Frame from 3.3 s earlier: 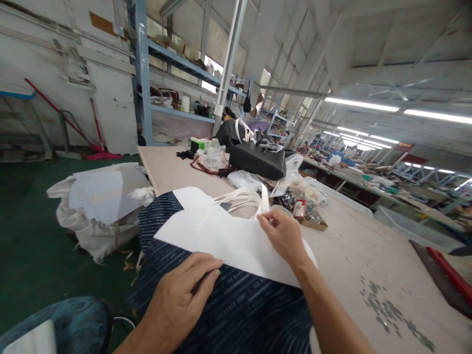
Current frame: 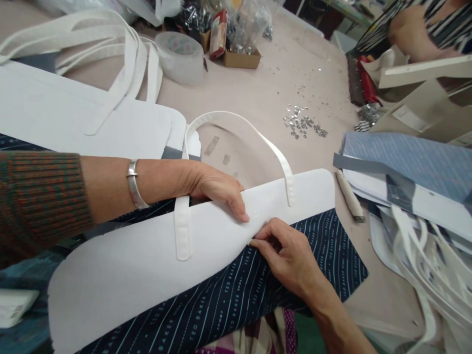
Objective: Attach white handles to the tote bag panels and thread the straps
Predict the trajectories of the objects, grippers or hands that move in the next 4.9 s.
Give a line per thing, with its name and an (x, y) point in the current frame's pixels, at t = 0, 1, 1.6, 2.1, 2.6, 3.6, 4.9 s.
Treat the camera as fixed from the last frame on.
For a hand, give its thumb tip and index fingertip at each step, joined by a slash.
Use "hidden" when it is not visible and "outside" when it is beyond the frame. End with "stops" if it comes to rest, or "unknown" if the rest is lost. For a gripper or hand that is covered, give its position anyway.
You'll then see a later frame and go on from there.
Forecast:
white and navy tote panel with handle: (214, 264) (217, 199) (215, 202) (213, 205) (219, 203) (219, 203) hidden
small metal backing plate: hidden hidden hidden hidden (304, 129) (245, 190) hidden
right hand: (254, 239)/(259, 243) (368, 180)/(357, 178) (300, 133)/(296, 137) (301, 133)/(298, 141) (304, 120)/(302, 134) (249, 187)/(247, 189) (243, 183)/(242, 183)

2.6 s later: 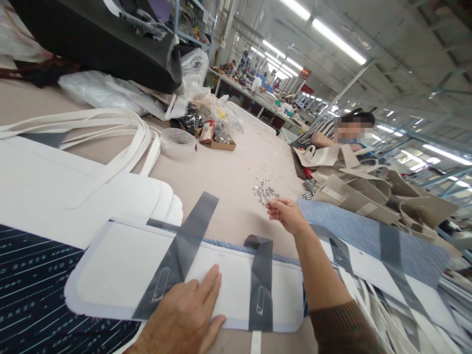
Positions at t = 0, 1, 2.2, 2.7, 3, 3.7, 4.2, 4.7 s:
small metal backing plate: (268, 206) (219, 265) hidden hidden hidden (226, 258) (220, 256) hidden
left hand: (214, 309)/(220, 277) (224, 319)/(221, 282) unknown
right hand: (267, 200)/(266, 208) (225, 261)/(223, 261) (220, 255)/(218, 254) (219, 264)/(220, 258) (225, 258)/(221, 251) (230, 256)/(229, 252) (228, 253)/(224, 249) (226, 253)/(225, 249)

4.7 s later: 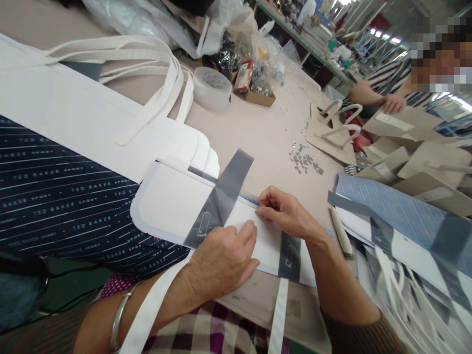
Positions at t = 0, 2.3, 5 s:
white and navy tote panel with handle: (232, 224) hidden (214, 214)
white-handled hand tool: (341, 232) (341, 232) (355, 272)
right hand: (262, 210)/(260, 206) (284, 219)/(281, 202) (416, 241)/(362, 231)

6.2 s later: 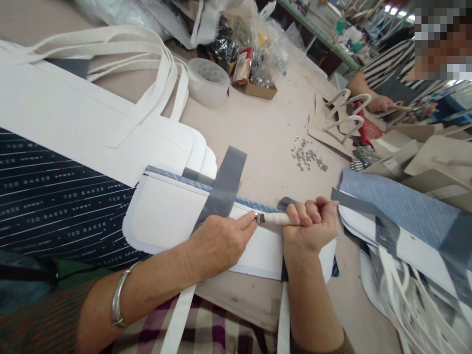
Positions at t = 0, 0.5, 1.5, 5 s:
white-handled hand tool: (285, 218) (288, 221) (283, 223) (242, 255)
left hand: (244, 234)/(256, 224) (243, 235)/(257, 224) (244, 235)/(252, 227) (239, 241)/(250, 201)
right hand: (334, 196)/(320, 202) (349, 202)/(327, 209) (290, 200)/(272, 209) (442, 273)/(420, 259)

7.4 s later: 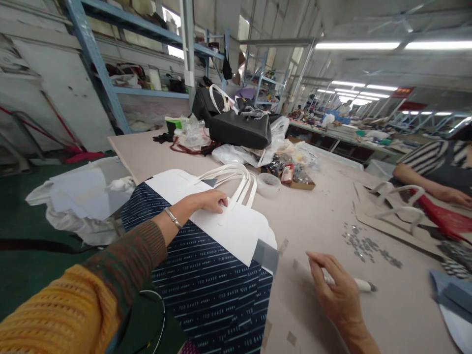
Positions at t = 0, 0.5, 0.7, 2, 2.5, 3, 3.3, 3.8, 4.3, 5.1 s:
white and navy tote panel with handle: (203, 236) (275, 318) outside (282, 348) (284, 345) outside outside outside outside outside
left hand: (225, 212)/(225, 207) (279, 241)/(281, 242) (326, 280)/(328, 283) unknown
right hand: (313, 261)/(307, 256) (417, 349)/(412, 332) outside outside outside outside outside outside outside outside

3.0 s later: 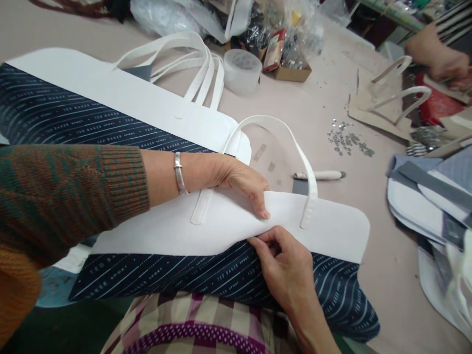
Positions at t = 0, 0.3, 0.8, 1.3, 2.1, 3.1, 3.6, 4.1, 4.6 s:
white and navy tote panel with handle: (236, 246) (235, 246) (231, 258) (219, 276) (233, 267) (275, 226) (262, 218) hidden hidden
right hand: (254, 237)/(259, 249) (253, 239)/(261, 246) (251, 244)/(260, 252) (255, 258)/(262, 262) (257, 249)/(267, 260) outside/(455, 253) (361, 164)/(351, 162) (343, 150)/(338, 154) (357, 152)/(346, 154)

